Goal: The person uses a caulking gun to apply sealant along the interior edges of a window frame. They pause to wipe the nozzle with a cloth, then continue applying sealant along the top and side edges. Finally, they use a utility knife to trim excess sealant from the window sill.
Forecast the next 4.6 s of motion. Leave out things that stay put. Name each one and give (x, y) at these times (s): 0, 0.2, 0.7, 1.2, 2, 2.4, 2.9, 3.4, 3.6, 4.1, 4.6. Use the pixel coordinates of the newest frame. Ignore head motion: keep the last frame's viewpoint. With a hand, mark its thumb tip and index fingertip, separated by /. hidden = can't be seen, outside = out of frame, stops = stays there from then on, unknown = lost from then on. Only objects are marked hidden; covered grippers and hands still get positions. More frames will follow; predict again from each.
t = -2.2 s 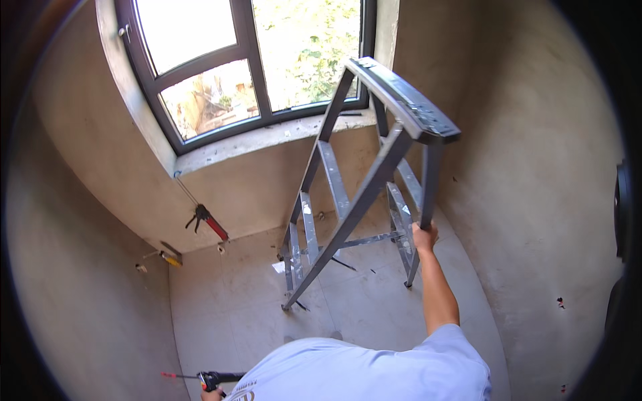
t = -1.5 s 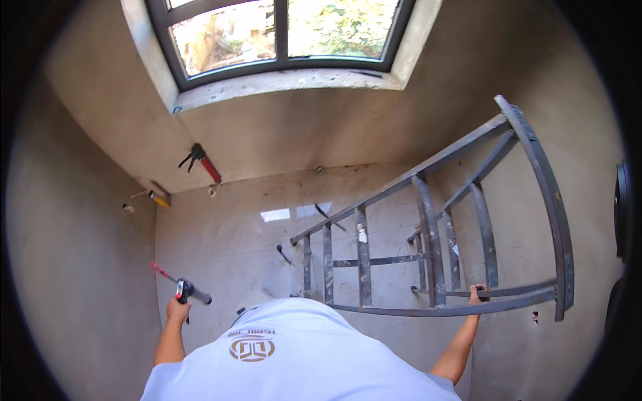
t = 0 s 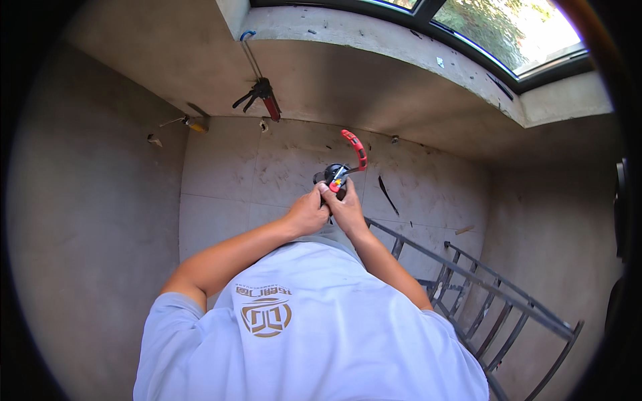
large black caulking gun with red hook: (335, 177) (356, 160) (385, 142) (451, 173) (501, 131) (508, 95) (498, 76) (495, 68) (494, 65) (493, 61) (494, 57)
left hand: (328, 202)/(329, 186) (352, 185)/(347, 174) (380, 178)/(378, 157) (429, 168)/(421, 178) (503, 92)/(496, 104) (494, 62)/(501, 76) (482, 43)/(486, 56) (475, 40)/(482, 56) (474, 39)/(482, 55) (472, 36)/(480, 49) (472, 35)/(480, 47)
right hand: (323, 187)/(335, 177) (346, 165)/(352, 160) (382, 143)/(387, 147) (462, 222)/(464, 223) (526, 232)/(501, 213) (548, 185)/(523, 182) (528, 131)/(526, 145) (529, 104)/(528, 124) (529, 98)/(528, 117) (527, 97)/(530, 109) (530, 91)/(534, 100)

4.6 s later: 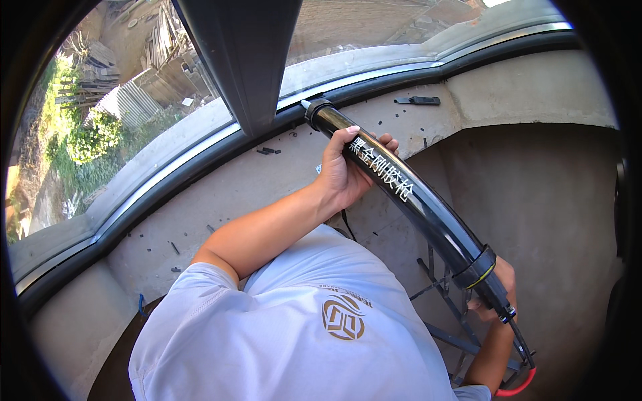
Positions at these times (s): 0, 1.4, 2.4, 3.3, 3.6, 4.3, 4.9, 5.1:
large black caulking gun with red hook: (409, 196) (446, 166) (484, 137) (495, 127) (500, 125) (499, 199) (437, 270) (384, 300)
left hand: (355, 126)/(376, 135) (392, 106)/(418, 117) (440, 90)/(456, 101) (459, 85)/(470, 97) (464, 84)/(470, 95) (493, 149)/(491, 161) (398, 231)/(406, 234) (323, 299)/(339, 285)
right hand: (460, 310)/(475, 267) (506, 265)/(509, 238) (536, 212)/(538, 197) (538, 200)/(541, 193) (540, 193)/(540, 191) (510, 329)/(501, 290) (497, 348)/(489, 312) (461, 332)/(458, 298)

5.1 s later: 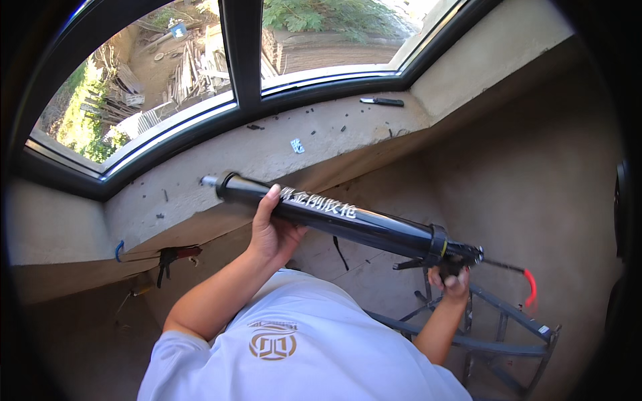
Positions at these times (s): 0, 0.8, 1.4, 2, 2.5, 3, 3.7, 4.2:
large black caulking gun with red hook: (341, 219) (180, 375) outside (192, 394) (212, 391) outside (220, 388) (177, 382)
crumpled white cloth with sealant stains: (194, 261) (194, 261) (194, 261) (194, 261) (194, 261) (191, 249) (175, 293) (124, 341)
left hand: (274, 187)/(294, 193) outside/(140, 374) outside (199, 393)/(200, 395) (217, 396)/(221, 394) outside (225, 390)/(227, 390) (184, 386)/(184, 384)
right hand: (451, 284)/(440, 251) (257, 322)/(236, 326) (220, 355)/(225, 337) (208, 300)/(210, 291) (209, 264)/(210, 261) (200, 249)/(202, 250) (184, 287)/(184, 287) (131, 334)/(133, 335)

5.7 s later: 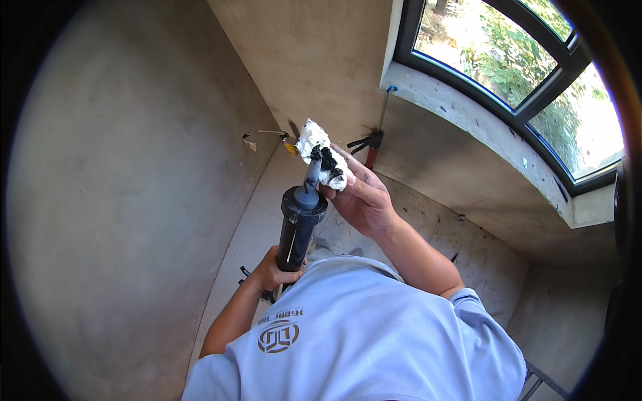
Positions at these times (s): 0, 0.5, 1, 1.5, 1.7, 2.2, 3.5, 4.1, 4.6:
large black caulking gun with red hook: (295, 241) (300, 240) (303, 242) (307, 247) (307, 246) (308, 238) (304, 238) (287, 238) (283, 237)
crumpled white cloth with sealant stains: (322, 154) (318, 152) (321, 151) (329, 161) (330, 163) (332, 157) (349, 135) (338, 123) (342, 148)
left hand: (299, 277)/(305, 263) (303, 277)/(308, 264) (306, 278)/(308, 266) (303, 283)/(309, 268) (304, 283)/(308, 269) (308, 275)/(305, 265) (308, 274)/(303, 267) (297, 274)/(295, 267) (292, 268)/(286, 265)
right hand: (354, 174)/(324, 148) (356, 163)/(327, 155) (372, 183)/(337, 169) (383, 186)/(347, 176) (370, 188)/(333, 168) (342, 174)/(329, 158) (360, 151)/(354, 144) (358, 137)/(357, 127) (362, 151)/(356, 143)

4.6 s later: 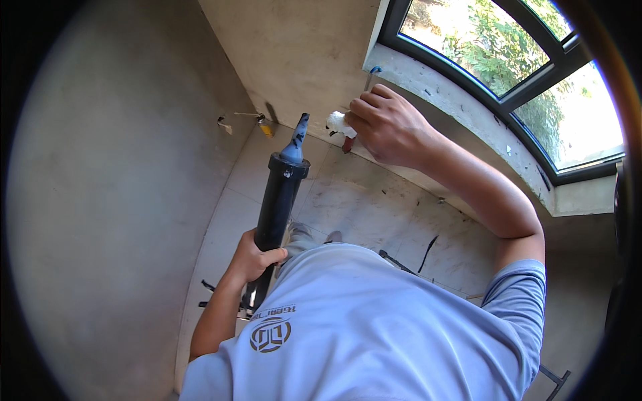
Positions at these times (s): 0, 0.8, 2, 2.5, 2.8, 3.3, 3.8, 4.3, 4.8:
large black caulking gun with red hook: (273, 219) (271, 233) (232, 250) (201, 200) (203, 128) (372, 92) (494, 135) (487, 176) (421, 187)
crumpled white cloth with sealant stains: (340, 124) (361, 165) (254, 131) (261, 169) stops
left hand: (284, 251)/(277, 248) (269, 248)/(256, 232) (242, 267)/(234, 264) (209, 207)/(206, 208) (215, 136)/(213, 138) (375, 80)/(380, 73) (496, 137)/(500, 128) (482, 182)/(481, 176) (424, 195)/(417, 190)
right hand: (360, 129)/(353, 120) (382, 161)/(380, 158) (261, 125)/(277, 123) (323, 159)/(332, 173) (355, 223)/(360, 227) (381, 225)/(381, 225) (401, 252)/(400, 255) (439, 248)/(436, 252) (429, 232)/(430, 230)

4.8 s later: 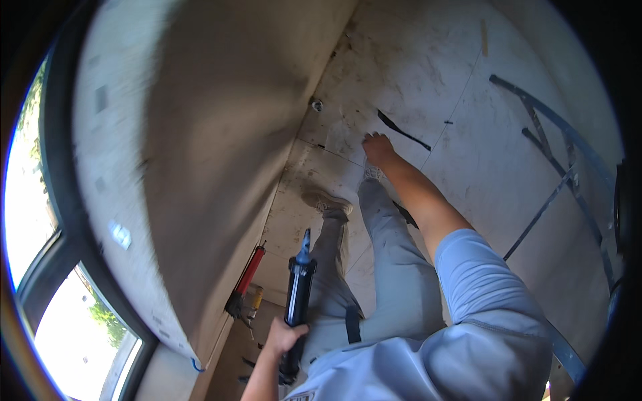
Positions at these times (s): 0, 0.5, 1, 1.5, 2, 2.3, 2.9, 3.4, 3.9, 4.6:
large black caulking gun with red hook: (296, 311) (296, 307) (297, 308) (289, 302) (291, 313) (291, 322) (301, 346) (298, 360) stops
small white nozzle clogged with black sealant: (317, 105) (317, 105) (324, 105) (345, 111) (359, 160) (275, 280) (178, 348) (179, 333) (183, 347) (170, 327)
left hand: (307, 328)/(301, 326) (311, 329)/(308, 325) (308, 332)/(305, 325) (302, 324)/(299, 319) (303, 326)/(302, 327) (304, 338)/(301, 335) (313, 352)/(314, 349) (308, 363)/(311, 362) (311, 359)/(311, 356) (313, 364)/(314, 361)
right hand: (374, 156)/(370, 149) (334, 124)/(332, 119) (332, 120)/(332, 115) (344, 115)/(347, 115) (375, 160)/(367, 162) (318, 246)/(308, 244) (179, 340)/(181, 332) (178, 319)/(181, 321) (183, 333)/(176, 338) (167, 315)/(169, 314)

